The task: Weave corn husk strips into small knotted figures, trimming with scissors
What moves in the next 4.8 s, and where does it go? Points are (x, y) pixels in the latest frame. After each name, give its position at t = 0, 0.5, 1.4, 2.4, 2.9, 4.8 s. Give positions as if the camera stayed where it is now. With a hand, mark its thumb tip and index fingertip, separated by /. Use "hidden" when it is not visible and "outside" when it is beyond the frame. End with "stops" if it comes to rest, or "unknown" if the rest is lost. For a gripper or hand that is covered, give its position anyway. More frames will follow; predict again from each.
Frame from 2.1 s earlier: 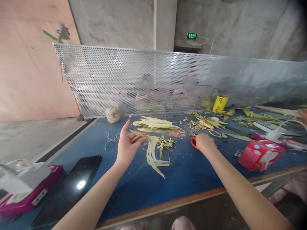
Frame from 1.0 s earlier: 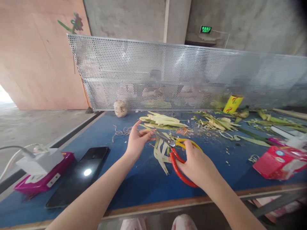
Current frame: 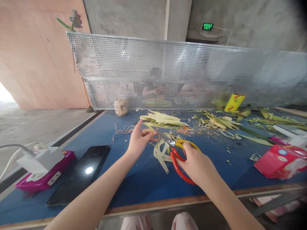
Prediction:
red and yellow scissors: (178, 150) (205, 129) (204, 140) (212, 142) stops
knotted corn husk strip figure: (159, 144) (161, 144) (159, 142) (150, 136) (159, 135) hidden
left hand: (156, 133)/(141, 120) (155, 132)/(141, 119) (156, 131)/(144, 117) (144, 123)/(132, 117) (149, 126)/(133, 113) unknown
right hand: (173, 154)/(183, 154) (195, 125)/(194, 139) (201, 130)/(204, 131) (156, 136)/(152, 128) (155, 128)/(153, 128) (133, 104)/(123, 104)

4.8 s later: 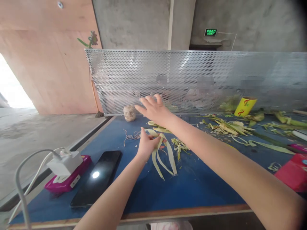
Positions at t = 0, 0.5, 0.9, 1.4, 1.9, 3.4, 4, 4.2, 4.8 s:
knotted corn husk strip figure: hidden (157, 141) (162, 138) (161, 138) (156, 137) (154, 136) (155, 137) (155, 136) (164, 135)
right hand: (145, 111)/(136, 111) (163, 136)/(159, 134) (173, 130)/(166, 126) (171, 134)/(167, 121) (164, 139)/(160, 136) (161, 143)/(155, 146) (161, 144)/(155, 146) (162, 142)/(161, 145) (171, 129)/(172, 129)

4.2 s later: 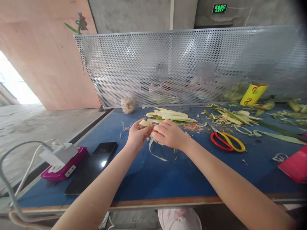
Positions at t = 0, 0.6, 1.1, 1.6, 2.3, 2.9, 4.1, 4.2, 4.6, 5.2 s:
knotted corn husk strip figure: (148, 127) (158, 126) (154, 126) (152, 127) (151, 128) (154, 128) (157, 127) (156, 126) (155, 127) (158, 126)
left hand: (154, 125)/(147, 119) (156, 128)/(150, 118) (154, 126)/(149, 119) (150, 124)/(145, 119) (151, 124)/(142, 119) (155, 128)/(148, 118) (158, 129)/(152, 118) (158, 129)/(152, 119) (157, 127)/(151, 118) (159, 133)/(153, 120)
right hand: (156, 133)/(155, 136) (166, 119)/(168, 120) (161, 122)/(160, 120) (157, 128)/(153, 127) (158, 130)/(155, 130) (162, 119)/(165, 126) (160, 132)/(161, 132) (162, 132)/(164, 132) (163, 133)/(166, 127) (164, 121)/(162, 124)

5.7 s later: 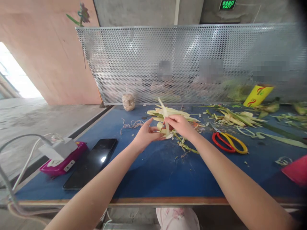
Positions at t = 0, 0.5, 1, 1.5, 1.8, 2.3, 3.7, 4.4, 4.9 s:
knotted corn husk strip figure: (164, 128) (162, 129) (149, 120) (142, 116) (141, 115) (151, 124) (156, 120) (157, 132) (158, 128)
small clump of green husk scraps: (184, 144) (184, 144) (180, 140) (180, 138) (181, 143) stops
left hand: (164, 134)/(153, 118) (166, 131)/(155, 118) (152, 119)/(139, 112) (146, 114)/(133, 106) (145, 114)/(128, 102) (150, 121)/(148, 118) (161, 125)/(143, 109) (162, 130)/(141, 106) (161, 125)/(139, 104)
right hand: (164, 118)/(164, 125) (161, 123)/(164, 129) (183, 150)/(180, 148) (188, 152)/(189, 154) (172, 139)/(175, 142) (162, 127)/(158, 123) (166, 129)/(164, 128) (165, 133)/(162, 127) (160, 128)/(161, 125)

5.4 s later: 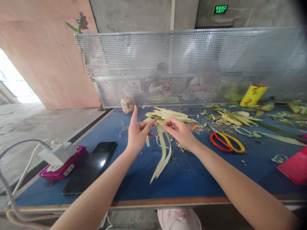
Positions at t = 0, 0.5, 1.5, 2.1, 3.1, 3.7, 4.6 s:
knotted corn husk strip figure: (160, 132) (158, 130) (157, 130) (154, 135) (150, 133) (151, 132) (157, 131)
left hand: (155, 122)/(135, 107) (162, 127)/(148, 109) (162, 133)/(151, 113) (158, 129)/(152, 121) (151, 124)/(147, 117) (153, 125)/(148, 117) (158, 131)/(153, 120)
right hand: (162, 127)/(164, 129) (162, 125)/(162, 128) (168, 125)/(164, 128) (173, 132)/(176, 130) (168, 137)/(171, 139) (154, 143)/(148, 143) (162, 132)/(160, 134)

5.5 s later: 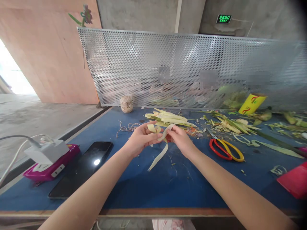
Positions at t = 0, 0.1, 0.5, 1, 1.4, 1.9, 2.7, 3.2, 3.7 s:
knotted corn husk strip figure: (159, 133) (159, 133) (157, 133) (159, 135) (164, 139) (168, 141) (168, 137) (155, 130) (151, 132)
left hand: (162, 135)/(158, 123) (163, 137)/(158, 123) (159, 135)/(156, 123) (164, 140)/(161, 132) (166, 149)/(155, 128) (168, 150)/(157, 127) (171, 148)/(157, 122) (161, 131)/(148, 120) (151, 125)/(152, 125)
right hand: (166, 129)/(165, 132) (165, 129)/(165, 132) (165, 140)/(164, 140) (165, 135)/(166, 136) (167, 132)/(167, 140) (168, 125)/(168, 140) (170, 123)/(173, 137) (171, 132)/(167, 130) (156, 144)/(157, 140)

